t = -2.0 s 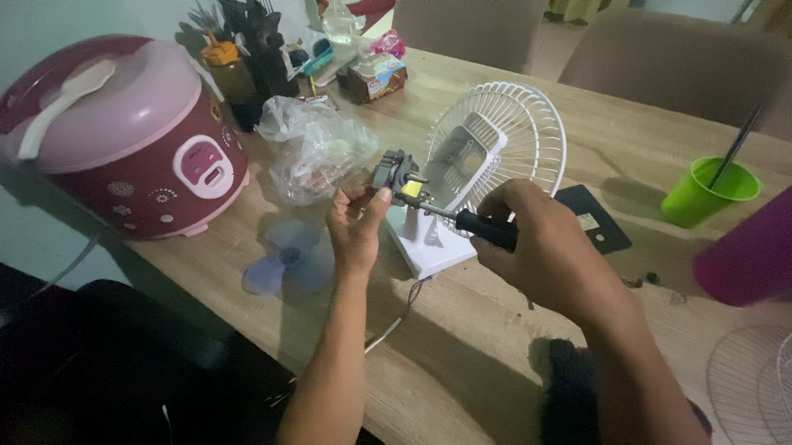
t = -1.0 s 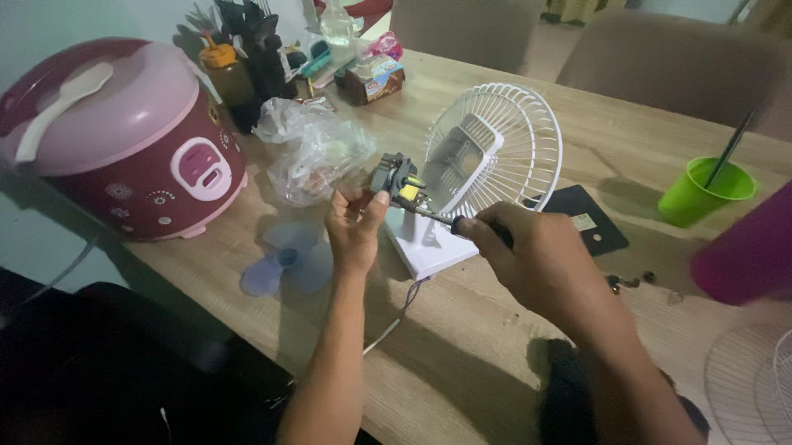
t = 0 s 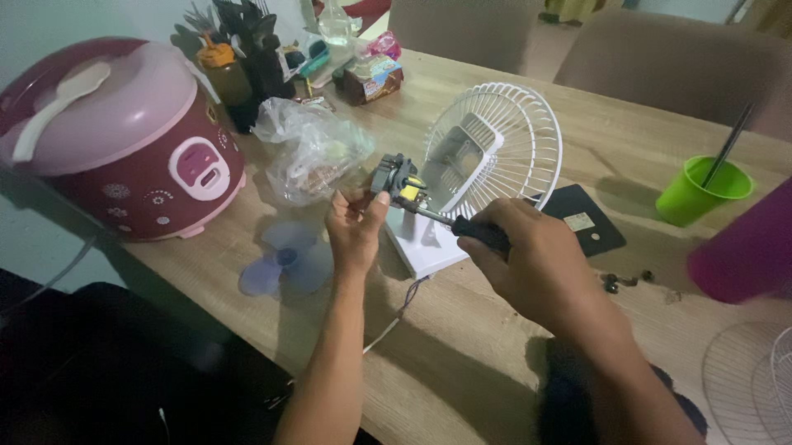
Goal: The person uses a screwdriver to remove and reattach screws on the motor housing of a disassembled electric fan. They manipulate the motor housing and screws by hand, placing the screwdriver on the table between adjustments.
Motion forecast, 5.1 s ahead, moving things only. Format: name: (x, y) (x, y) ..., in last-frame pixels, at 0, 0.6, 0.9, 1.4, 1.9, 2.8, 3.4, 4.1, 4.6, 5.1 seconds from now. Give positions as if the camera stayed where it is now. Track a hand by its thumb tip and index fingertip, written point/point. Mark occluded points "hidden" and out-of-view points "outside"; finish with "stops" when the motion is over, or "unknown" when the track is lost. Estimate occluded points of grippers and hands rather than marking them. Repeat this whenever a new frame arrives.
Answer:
right hand: (464, 246)/(477, 232) (464, 243)/(477, 230) (461, 247)/(473, 222) (465, 252)/(479, 224) (468, 254)/(487, 215) (470, 245)/(478, 234) (452, 254)/(475, 214) (455, 243)/(467, 227) (458, 246)/(468, 233) (466, 251)/(484, 251)

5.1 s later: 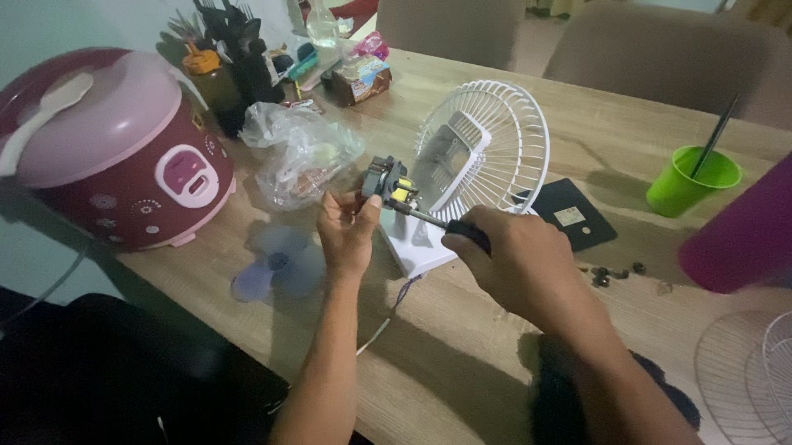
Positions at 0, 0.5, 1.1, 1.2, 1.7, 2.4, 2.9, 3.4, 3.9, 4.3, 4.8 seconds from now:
right hand: (452, 251)/(470, 250) (446, 243)/(459, 230) (443, 249)/(458, 244) (447, 252)/(459, 251) (436, 250)/(446, 231) (439, 256)/(463, 235) (438, 251)/(454, 257) (436, 251)/(447, 244) (438, 255)/(456, 252) (440, 251)/(456, 244) (444, 253)/(448, 232)

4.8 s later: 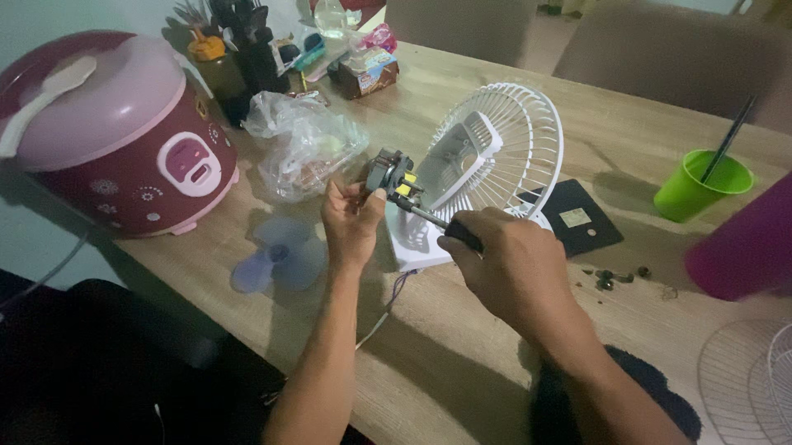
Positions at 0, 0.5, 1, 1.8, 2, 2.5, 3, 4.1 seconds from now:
left hand: (383, 195)/(366, 191) (378, 191)/(361, 185) (373, 187)/(364, 184) (368, 179)/(374, 188) stops
right hand: (450, 249)/(455, 228) (436, 245)/(444, 234) (435, 245)/(448, 237) (435, 244)/(449, 232) (438, 251)/(448, 239) (429, 246)/(444, 243) (432, 246)/(445, 254) (432, 246)/(441, 234)

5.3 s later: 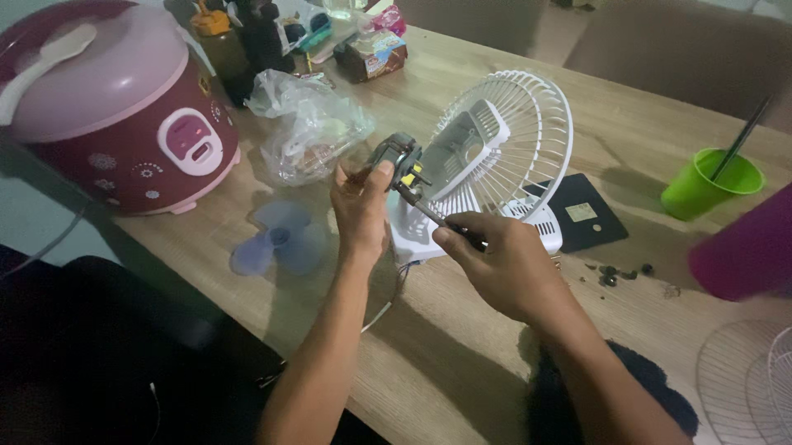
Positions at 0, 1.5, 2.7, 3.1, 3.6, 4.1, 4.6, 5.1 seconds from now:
black-handled screwdriver: (450, 229) (452, 233) (456, 224) (454, 227) (454, 227) (467, 224) (475, 292) (461, 302)
left hand: (384, 169)/(370, 166) (379, 166)/(365, 163) (378, 167)/(364, 164) (381, 166)/(367, 167) (379, 166)/(366, 162) (380, 165)/(366, 168) (382, 173)/(363, 149) (371, 171)/(365, 152)
right hand: (435, 237)/(444, 224) (431, 251)/(458, 221) (441, 238)/(461, 229) (440, 242)/(453, 250) (438, 236)/(450, 239) (460, 243)/(478, 237) (471, 303)/(475, 292) (459, 319)/(464, 294)

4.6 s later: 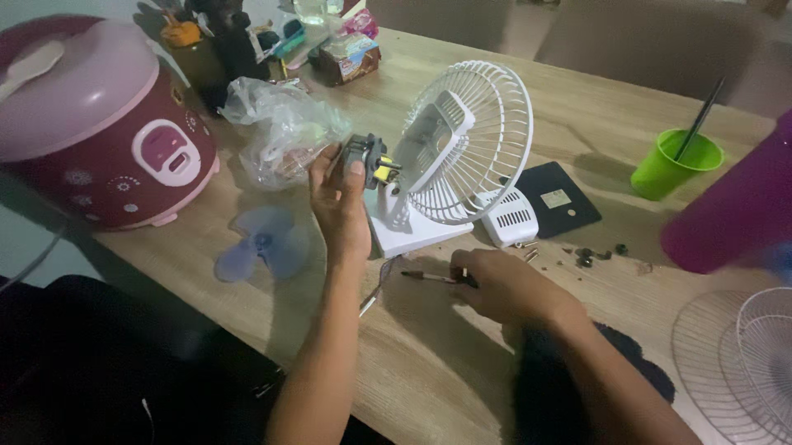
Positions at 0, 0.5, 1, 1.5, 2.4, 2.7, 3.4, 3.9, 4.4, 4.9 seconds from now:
black-handled screwdriver: (455, 279) (443, 291) (448, 298) stops
small metal fan motor: (366, 162) (361, 166) (365, 166) (365, 168) (363, 167) (365, 169) (368, 169) (381, 176) (384, 178) (390, 181)
left hand: (356, 169)/(338, 148) (346, 168)/(340, 150) (352, 166)/(337, 147) (353, 167)/(342, 149) (353, 171)/(342, 154) (356, 171)/(345, 155) (361, 176)/(346, 151) (398, 186)/(363, 153) (409, 184)/(370, 151) (416, 183)/(374, 152)
right hand: (452, 290)/(455, 280) (442, 308)/(446, 283) (503, 273)/(519, 275) (511, 276)/(520, 276) (501, 269)/(502, 262) (501, 271)/(501, 263) (498, 269)/(501, 266) (440, 224)/(441, 209) (377, 149)/(395, 146) (379, 149)/(402, 143)

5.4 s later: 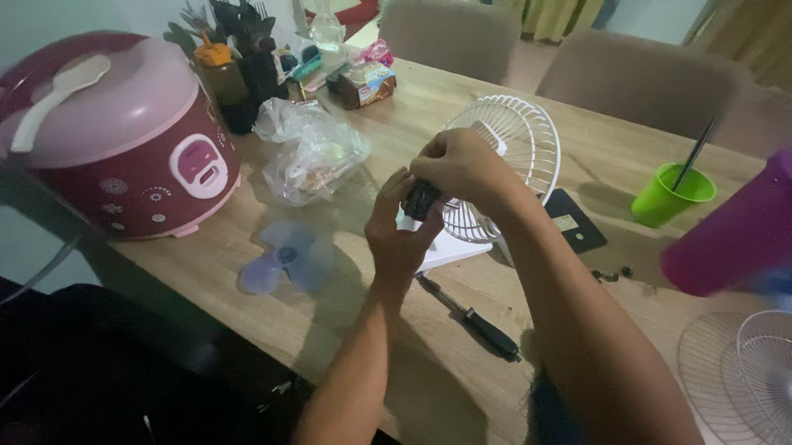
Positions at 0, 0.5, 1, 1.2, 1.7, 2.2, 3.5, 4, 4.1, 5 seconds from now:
white desk fan body with rear grille: (490, 177) (490, 177) (490, 177) (490, 177) (490, 177) (490, 177) (480, 173) (479, 174) stops
right hand: (417, 167)/(423, 172) (432, 161)/(427, 161) (434, 167)/(426, 160) (434, 165)/(429, 158) (429, 167)/(427, 158) (427, 170)/(428, 160) (432, 188)/(438, 164) (434, 191)/(442, 169) (434, 194)/(441, 171) (430, 197)/(437, 171)

